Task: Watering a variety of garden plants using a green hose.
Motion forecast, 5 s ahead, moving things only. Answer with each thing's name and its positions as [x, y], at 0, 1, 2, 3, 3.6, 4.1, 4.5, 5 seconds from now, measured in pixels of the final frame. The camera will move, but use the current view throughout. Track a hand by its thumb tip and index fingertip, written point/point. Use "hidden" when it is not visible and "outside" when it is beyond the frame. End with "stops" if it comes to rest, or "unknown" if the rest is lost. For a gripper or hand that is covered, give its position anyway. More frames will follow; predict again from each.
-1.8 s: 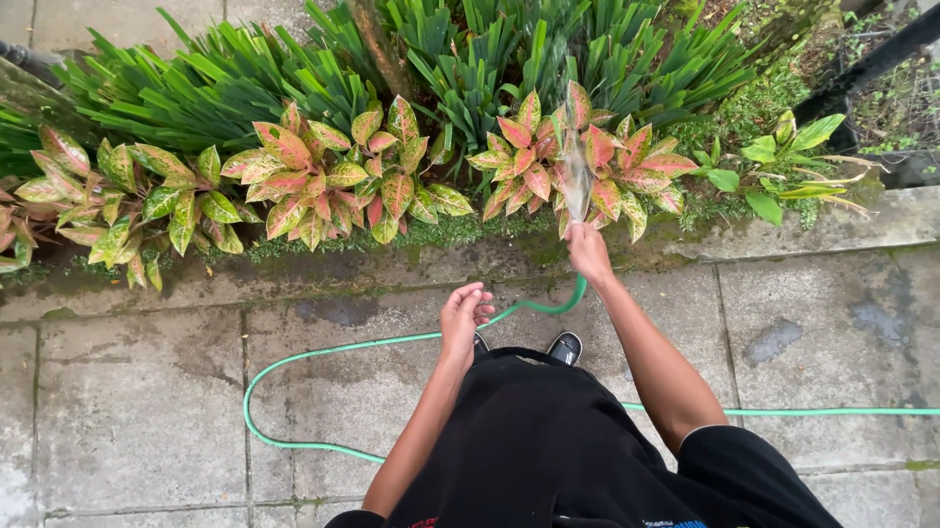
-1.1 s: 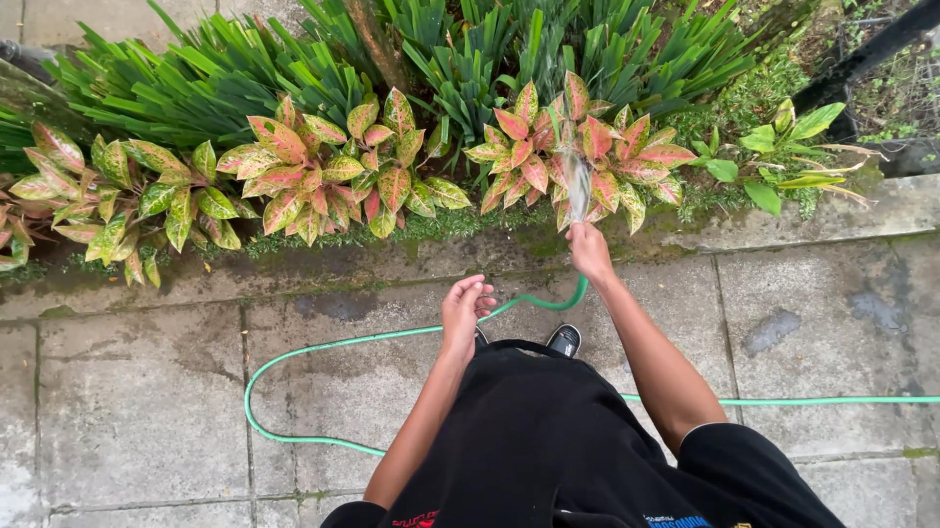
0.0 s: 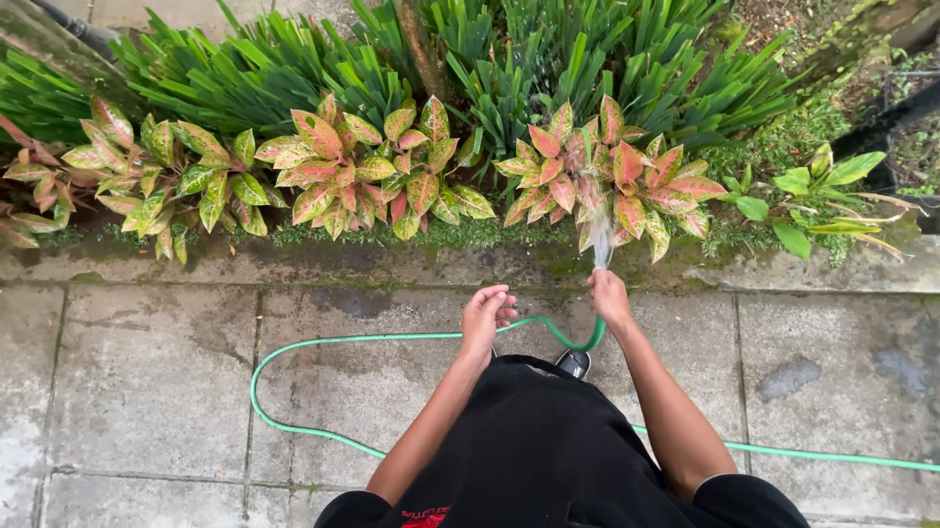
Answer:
green garden hose: [598, 333] [543, 318] [589, 335] [605, 342] [569, 352] [559, 351] [575, 331] [591, 308]
left hand: [501, 295]/[507, 288] [487, 291]/[492, 284] [492, 289]/[497, 282] [514, 276]/[520, 271] [492, 264]/[499, 260] stops
right hand: [598, 268]/[589, 283] [509, 271]/[516, 281] [560, 275]/[562, 289] [631, 284]/[617, 295] [605, 305]/[593, 309] [596, 304]/[584, 308] [623, 289]/[608, 293] [640, 264]/[624, 271]

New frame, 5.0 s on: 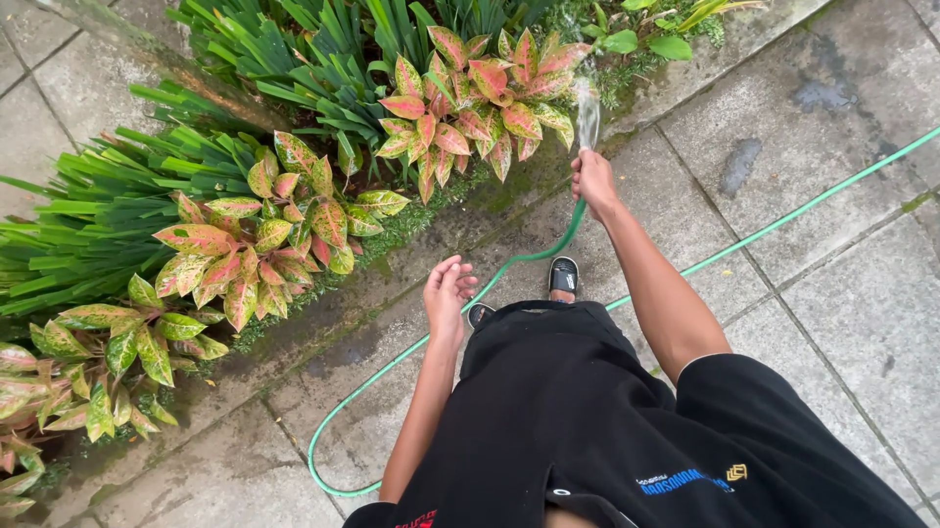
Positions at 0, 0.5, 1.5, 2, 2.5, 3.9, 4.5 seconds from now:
green garden hose: [576, 220] [559, 228] [537, 241] [492, 254] [485, 257] [609, 200] [624, 163]
left hand: [454, 266]/[458, 258] [455, 267]/[459, 259] [442, 284]/[444, 274] [403, 309]/[405, 299] [400, 311]/[402, 300] [481, 209]/[485, 201] [475, 192]/[480, 185]
right hand: [584, 149]/[575, 166] [548, 158]/[544, 176] [490, 186]/[498, 203] [432, 216]/[446, 229] [431, 215]/[443, 229] [613, 135]/[606, 148] [645, 83]/[633, 100]

